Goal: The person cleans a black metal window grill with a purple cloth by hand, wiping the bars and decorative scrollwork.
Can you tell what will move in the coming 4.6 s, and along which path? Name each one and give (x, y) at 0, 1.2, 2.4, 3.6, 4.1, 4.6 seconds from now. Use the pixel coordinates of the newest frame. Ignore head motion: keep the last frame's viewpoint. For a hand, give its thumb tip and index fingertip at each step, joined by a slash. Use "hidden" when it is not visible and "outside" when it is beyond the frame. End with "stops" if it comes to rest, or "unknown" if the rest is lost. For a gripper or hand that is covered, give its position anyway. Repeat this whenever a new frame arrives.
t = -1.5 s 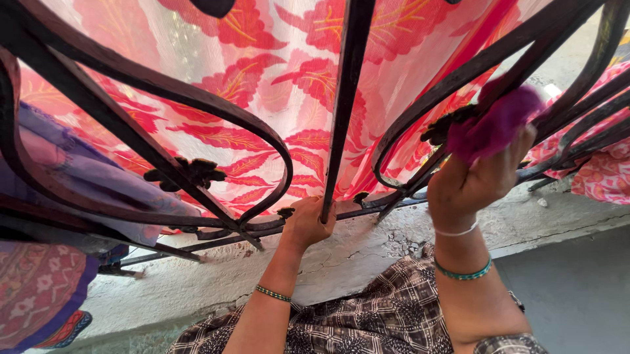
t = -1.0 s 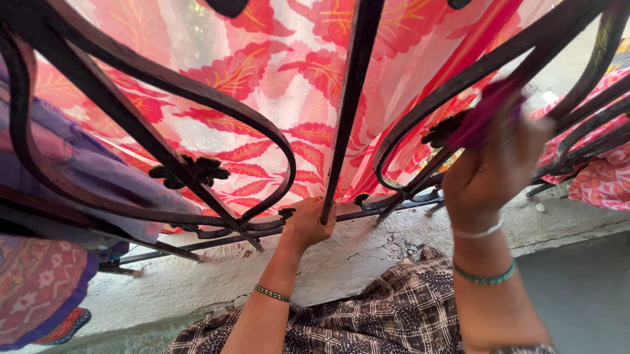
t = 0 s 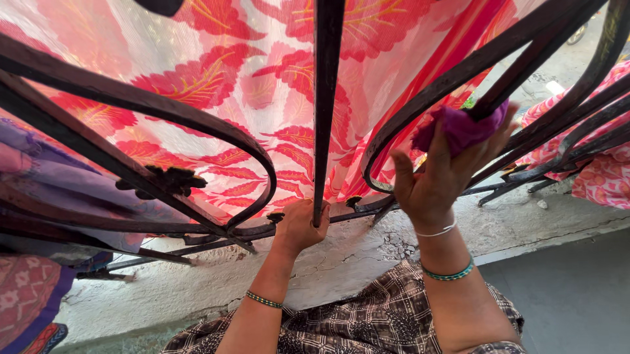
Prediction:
purple cleaning cloth: (461, 128) (446, 167) (469, 145) (459, 162) (402, 157) (425, 154)
right hand: (397, 157)/(442, 113) (408, 160)/(422, 162) (456, 150)/(455, 132) (454, 162)/(460, 154) (407, 165)/(403, 164) (423, 157)/(412, 159)

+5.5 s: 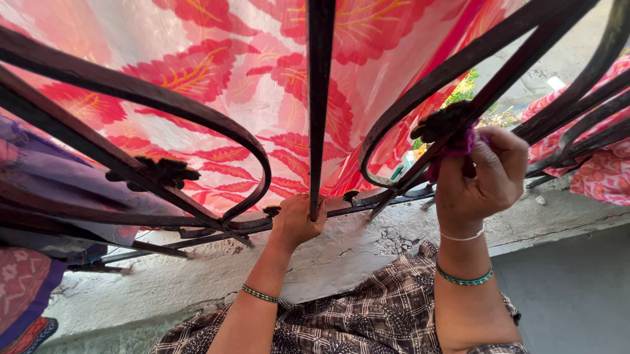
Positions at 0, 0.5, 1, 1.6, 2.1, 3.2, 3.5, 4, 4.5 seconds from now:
purple cleaning cloth: (457, 148) (398, 174) (302, 228) (140, 202) (129, 197) (167, 223) (187, 181) (209, 181) (204, 182)
left hand: (326, 204)/(319, 209) (326, 207)/(317, 214) (312, 254)/(291, 209) (138, 215)/(119, 191) (132, 198)/(103, 179) (163, 221)/(145, 213) (185, 191)/(183, 172) (200, 199)/(200, 203) (199, 191)/(197, 186)
right hand: (462, 138)/(465, 134) (411, 175)/(414, 176) (317, 227)/(311, 224) (262, 238)/(252, 236) (302, 212)/(310, 184) (297, 199)/(300, 192) stops

